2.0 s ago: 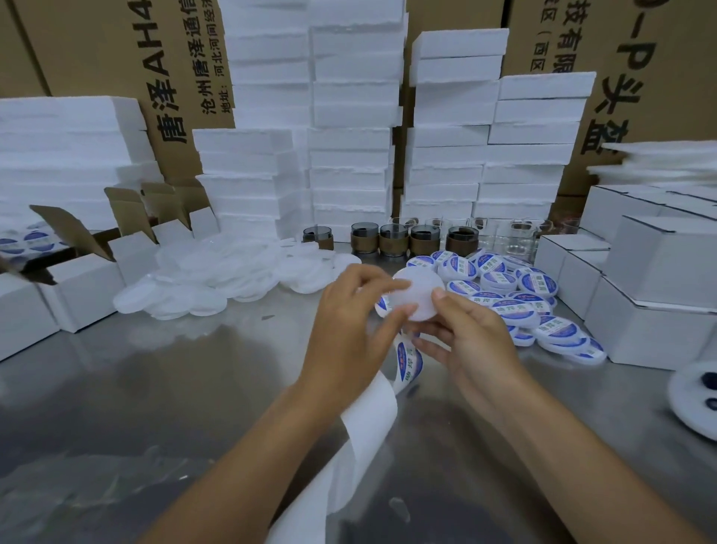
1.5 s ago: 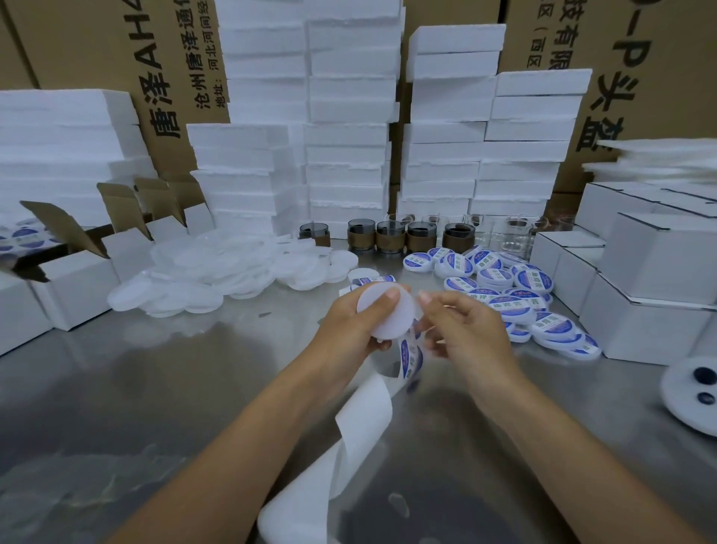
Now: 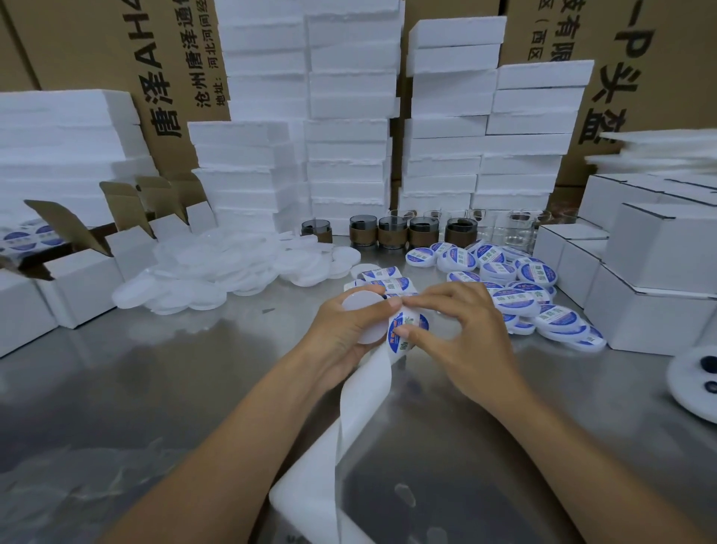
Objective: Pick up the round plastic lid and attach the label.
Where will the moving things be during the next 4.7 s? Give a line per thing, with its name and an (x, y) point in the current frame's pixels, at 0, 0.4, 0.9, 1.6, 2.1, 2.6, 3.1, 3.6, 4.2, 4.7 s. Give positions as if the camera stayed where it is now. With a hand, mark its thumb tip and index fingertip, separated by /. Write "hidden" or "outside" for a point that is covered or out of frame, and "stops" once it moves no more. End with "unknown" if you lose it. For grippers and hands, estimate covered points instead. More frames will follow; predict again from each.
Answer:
round white plastic lid: (365, 314) (364, 314) (364, 312) (367, 316) (349, 311) (345, 302) (380, 300) (382, 303) (386, 305) (388, 306)
round blue and white label: (404, 331) (405, 330) (407, 335) (405, 340) (403, 331) (442, 286) (384, 297) (387, 303) stops
left hand: (403, 306)/(391, 294) (400, 306)/(388, 293) (399, 309)/(386, 291) (403, 314)/(389, 296) (386, 305)/(370, 290) (372, 278)/(363, 277) (328, 257)/(404, 273) (335, 256)/(400, 274) (359, 255)/(409, 274) (400, 292)/(409, 276)
right hand: (396, 325)/(399, 296) (398, 322)/(402, 302) (398, 327)/(409, 315) (397, 328)/(421, 328) (421, 322)/(421, 323) (452, 282)/(463, 293) (401, 292)/(390, 296) (395, 301)/(402, 309) stops

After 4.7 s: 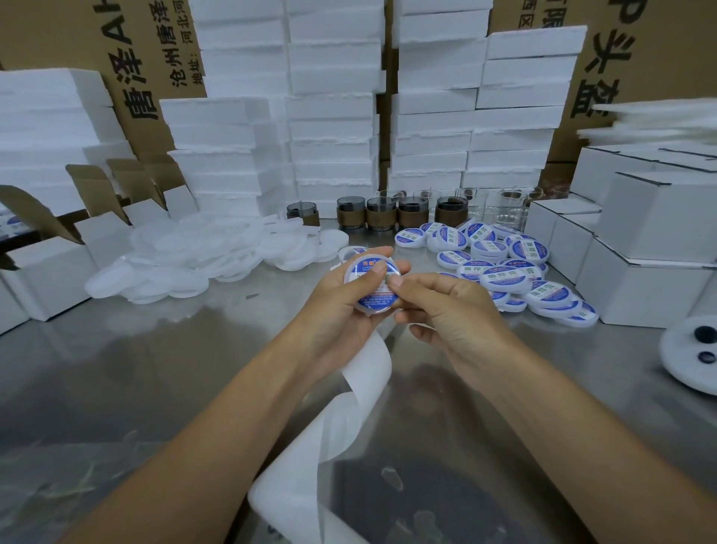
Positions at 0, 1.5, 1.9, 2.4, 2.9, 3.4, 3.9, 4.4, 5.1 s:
round white plastic lid: (372, 284) (378, 285) (396, 271) (391, 267) (409, 261) (513, 280) stops
round white plastic lid: hidden hidden hidden hidden hidden hidden hidden (285, 240) (347, 250)
round blue and white label: (373, 283) (378, 285) (396, 271) (391, 266) (409, 261) (513, 277) stops
left hand: (385, 269)/(395, 252) (384, 262)/(399, 266) (400, 276)/(404, 263) (407, 282)/(398, 260) (383, 263)/(391, 257) (343, 269)/(349, 260) (277, 231)/(286, 224) (293, 242)/(282, 225) (343, 236)/(343, 217)
right hand: (385, 278)/(385, 284) (384, 275)/(388, 283) (412, 255)/(410, 265) (406, 261)/(402, 253) (412, 268)/(420, 245) (497, 269)/(520, 261) (451, 293)/(451, 291) (447, 297)/(447, 293) (430, 289)/(428, 283)

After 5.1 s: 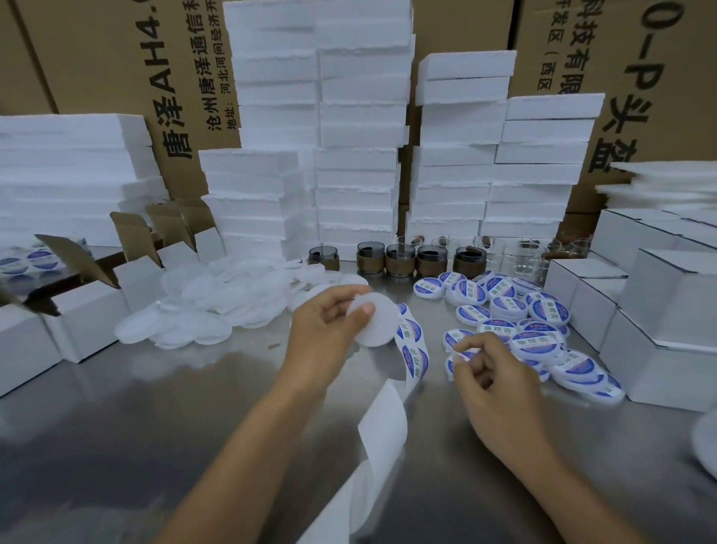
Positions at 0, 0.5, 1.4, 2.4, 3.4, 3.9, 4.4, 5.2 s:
round white plastic lid: (373, 319) (395, 346) (356, 345) (365, 359) (366, 360) (351, 335) (390, 350) (394, 354)
label strip with white backing: (384, 415) (384, 415) (374, 407) (376, 412) (387, 400) (386, 431) stops
round blue and white label: hidden hidden (403, 359) (408, 356) (445, 351) (431, 316) (393, 348) (395, 352)
left hand: (369, 303)/(371, 287) (420, 337)/(411, 320) (367, 328)/(368, 318) (400, 335)/(408, 342) (389, 327)/(393, 335) (343, 288)/(361, 302) (354, 299)/(404, 318) (371, 304)/(412, 324)
right hand: (453, 359)/(452, 355) (412, 357)/(404, 365) (411, 356)/(419, 327) (405, 356)/(407, 330) (457, 343)/(450, 351) (443, 326)/(446, 326) (398, 340)/(405, 349) (399, 343)/(405, 351)

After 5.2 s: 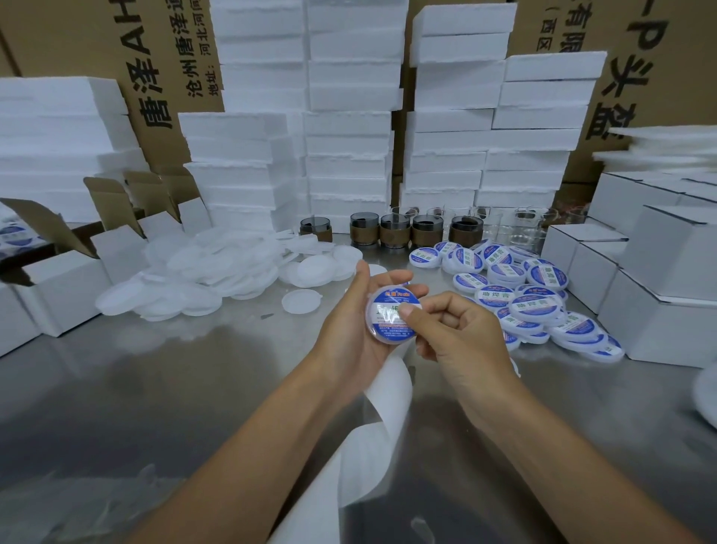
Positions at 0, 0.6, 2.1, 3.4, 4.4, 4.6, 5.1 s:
round white plastic lid: (393, 315) (395, 316) (390, 315) (410, 298) (532, 297) (525, 296) (541, 301)
round white plastic lid: (301, 301) (301, 301) (301, 301) (301, 301) (305, 301) (304, 300) (351, 288)
round blue and white label: (394, 313) (397, 314) (390, 315) (410, 297) (532, 294) (525, 293) (541, 299)
left hand: (369, 264)/(412, 284) (395, 317)/(420, 282) (401, 286)/(416, 273) (401, 293)/(402, 290) (310, 305)/(308, 290) (308, 311)/(306, 295) (346, 282)/(348, 272)
right hand: (399, 303)/(405, 311) (401, 303)/(410, 313) (396, 310)/(391, 324) (410, 299)/(417, 289) (541, 288)/(535, 291) (537, 304)/(551, 290) (457, 301)/(448, 284)

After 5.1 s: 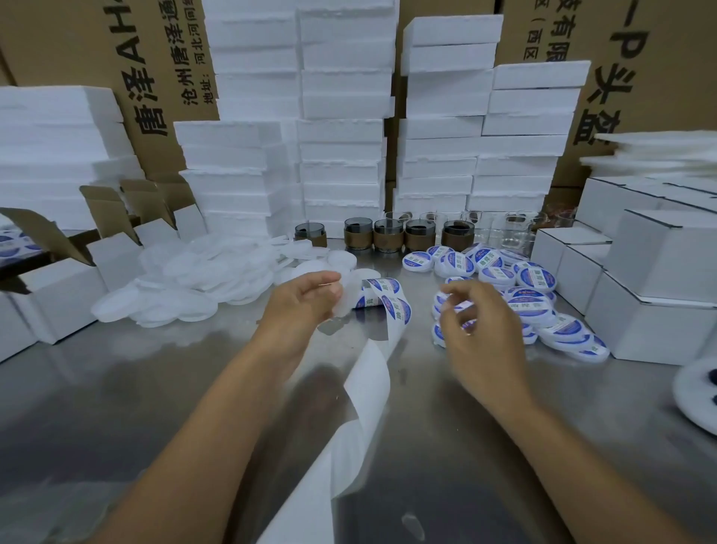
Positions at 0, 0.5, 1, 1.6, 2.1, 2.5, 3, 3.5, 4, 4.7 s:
round white plastic lid: (343, 293) (390, 309) (366, 316) (358, 318) (367, 336) (364, 339) (361, 340) (348, 327) (342, 330) (344, 311)
label strip with white backing: (369, 372) (369, 372) (369, 372) (368, 371) (372, 384) (365, 385) (362, 384) (368, 366) (363, 366) (370, 405)
round blue and white label: hidden hidden hidden hidden (392, 315) (398, 315) (400, 321) (404, 325) (406, 323) (417, 288)
left hand: (339, 286)/(341, 277) (373, 285)/(399, 284) (374, 290)/(386, 290) (361, 293)/(374, 296) (380, 306)/(381, 305) (386, 311)/(400, 300) (383, 308)/(395, 296) (382, 296)/(376, 289) (375, 297)/(363, 285) (332, 252)/(354, 269)
right hand: (447, 304)/(438, 287) (397, 310)/(393, 296) (401, 298)/(407, 303) (398, 332)/(382, 291) (402, 320)/(396, 288) (400, 320)/(396, 284) (401, 323)/(405, 301) (400, 324)/(405, 320) (404, 327)/(402, 323) (434, 273)/(425, 280)

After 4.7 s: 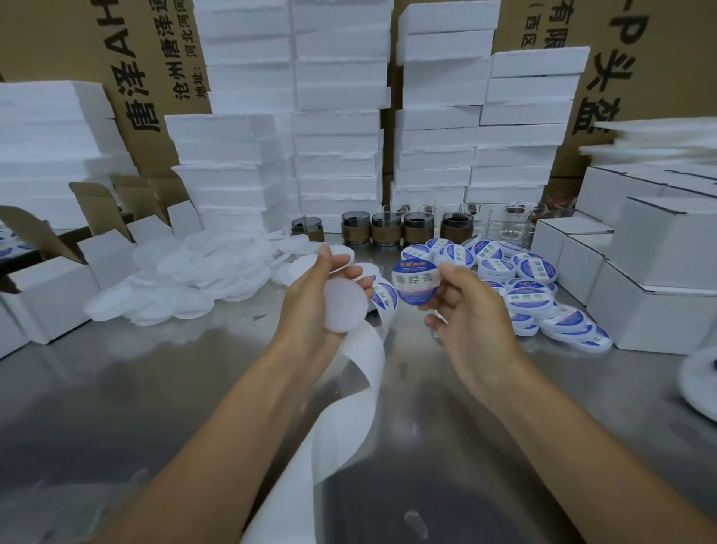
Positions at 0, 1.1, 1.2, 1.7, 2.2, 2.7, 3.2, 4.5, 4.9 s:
round white plastic lid: (342, 305) (369, 314) (369, 315) (372, 316) (373, 316) (381, 317) (375, 314) (382, 321) (399, 298)
round blue and white label: (416, 280) (371, 311) (371, 312) (372, 314) (376, 316) (381, 317) (376, 314) (382, 321) (399, 298)
left hand: (328, 245)/(351, 261) (326, 252)/(378, 266) (327, 254)/(379, 268) (334, 254)/(380, 269) (395, 273)/(392, 270) (394, 288)/(408, 266) (385, 288)/(400, 263) (393, 289)/(405, 259) (396, 288)/(403, 282)
right hand: (434, 264)/(424, 272) (370, 307)/(381, 308) (369, 308)/(382, 311) (370, 315)/(381, 321) (373, 313)/(381, 318) (383, 305)/(388, 315) (385, 306)/(385, 311) (387, 293)/(373, 298) (409, 282)/(399, 283)

